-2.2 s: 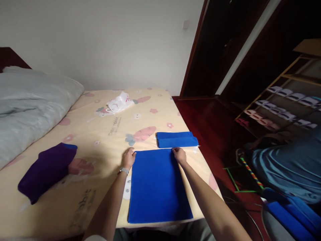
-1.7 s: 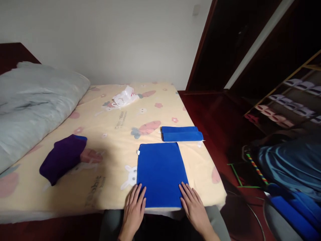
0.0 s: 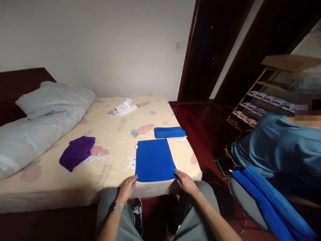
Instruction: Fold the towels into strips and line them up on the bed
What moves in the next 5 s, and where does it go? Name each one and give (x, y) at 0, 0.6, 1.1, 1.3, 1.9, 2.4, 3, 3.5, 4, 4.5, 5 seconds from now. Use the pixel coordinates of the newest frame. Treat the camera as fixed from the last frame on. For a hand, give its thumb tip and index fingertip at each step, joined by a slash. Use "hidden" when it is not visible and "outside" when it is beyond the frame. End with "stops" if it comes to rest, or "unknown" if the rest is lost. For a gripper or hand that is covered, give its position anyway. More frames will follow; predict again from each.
left hand: (135, 182)/(140, 177) (135, 183)/(139, 180) (135, 184)/(139, 178) (135, 184)/(139, 180) (137, 178)/(138, 176) (136, 178)/(138, 176) (137, 175)/(137, 173) stops
right hand: (179, 180)/(173, 172) (179, 179)/(172, 173) (178, 179)/(172, 172) (178, 179)/(172, 173) (178, 178)/(173, 173) (177, 173)/(174, 172) (177, 171)/(174, 169) stops

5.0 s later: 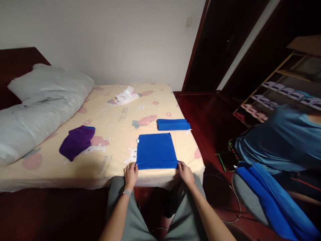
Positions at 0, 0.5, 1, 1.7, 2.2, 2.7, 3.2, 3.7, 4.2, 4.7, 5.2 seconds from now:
left hand: (137, 166)/(137, 165) (138, 165)/(137, 166) (138, 165)/(137, 162) (149, 173)/(150, 163) (147, 174)/(144, 162) (137, 171)/(140, 163) (137, 169)/(141, 163) (136, 170)/(140, 166) (135, 172)/(140, 168) (136, 172)/(140, 168) (137, 165)/(136, 160)
right hand: (179, 164)/(177, 163) (178, 162)/(177, 162) (178, 164)/(178, 159) (152, 174)/(151, 163) (169, 169)/(168, 159) (177, 170)/(173, 161) (177, 167)/(173, 159) (181, 169)/(174, 163) (181, 170)/(176, 166) (180, 169)/(177, 166) (179, 162)/(177, 160)

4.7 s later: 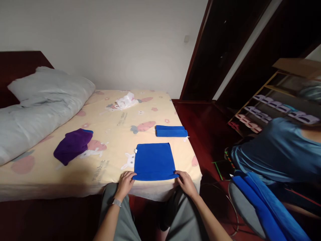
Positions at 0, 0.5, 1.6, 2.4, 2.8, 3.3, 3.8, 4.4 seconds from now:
left hand: (133, 178)/(137, 174) (134, 171)/(134, 165) (136, 172)/(139, 165) (143, 174)/(142, 163) (137, 174)/(137, 164) (134, 174)/(139, 165) (133, 170)/(136, 165) (134, 171)/(135, 165)
right hand: (178, 176)/(175, 173) (176, 169)/(175, 167) (175, 168)/(176, 163) (167, 173)/(168, 163) (168, 173)/(169, 163) (174, 173)/(171, 163) (176, 169)/(171, 164) (177, 169)/(175, 165)

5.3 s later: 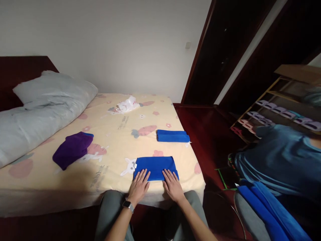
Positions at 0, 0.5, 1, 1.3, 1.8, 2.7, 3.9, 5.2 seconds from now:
blue towel with white tag: (155, 168) (155, 168) (156, 167) (155, 166) (155, 169) (156, 167) (155, 158) (155, 158)
left hand: (149, 182)/(151, 171) (142, 182)/(146, 171) (136, 177)/(139, 170) (136, 172)/(136, 167) (136, 170)/(136, 164) (140, 173)/(144, 164) (144, 162)/(150, 156) (140, 165)/(141, 156)
right hand: (165, 181)/(162, 171) (173, 180)/(168, 169) (176, 177)/(172, 169) (177, 174)/(174, 169) (177, 172)/(175, 167) (172, 176)/(167, 165) (171, 162)/(168, 156) (173, 162)/(172, 154)

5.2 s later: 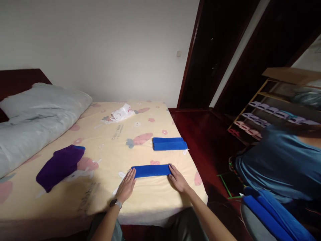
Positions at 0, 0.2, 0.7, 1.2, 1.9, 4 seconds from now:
blue towel with white tag: (151, 171) (152, 171) (152, 169) (170, 155) (172, 154) (172, 155)
purple towel: (60, 167) (60, 167) (60, 167) (60, 167) (60, 167) (73, 152)
left hand: (135, 180)/(136, 170) (124, 183)/(122, 173) (120, 187)/(119, 179) (120, 186)/(119, 180) (120, 187)/(118, 180) (66, 140)/(61, 146)
right hand: (171, 174)/(170, 165) (177, 167)/(175, 167) (169, 163)/(170, 166) (184, 150)/(185, 152) (184, 160)/(184, 158) (176, 190)/(175, 183)

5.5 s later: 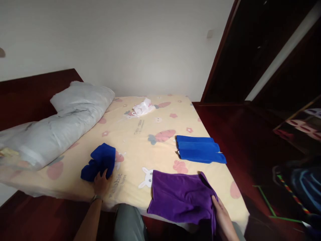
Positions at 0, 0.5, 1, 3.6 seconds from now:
purple towel: (182, 197) (181, 197) (178, 195) (168, 174)
right hand: (213, 197)/(210, 191) (213, 195)/(206, 193) (209, 197)/(202, 195) (222, 210)/(224, 203)

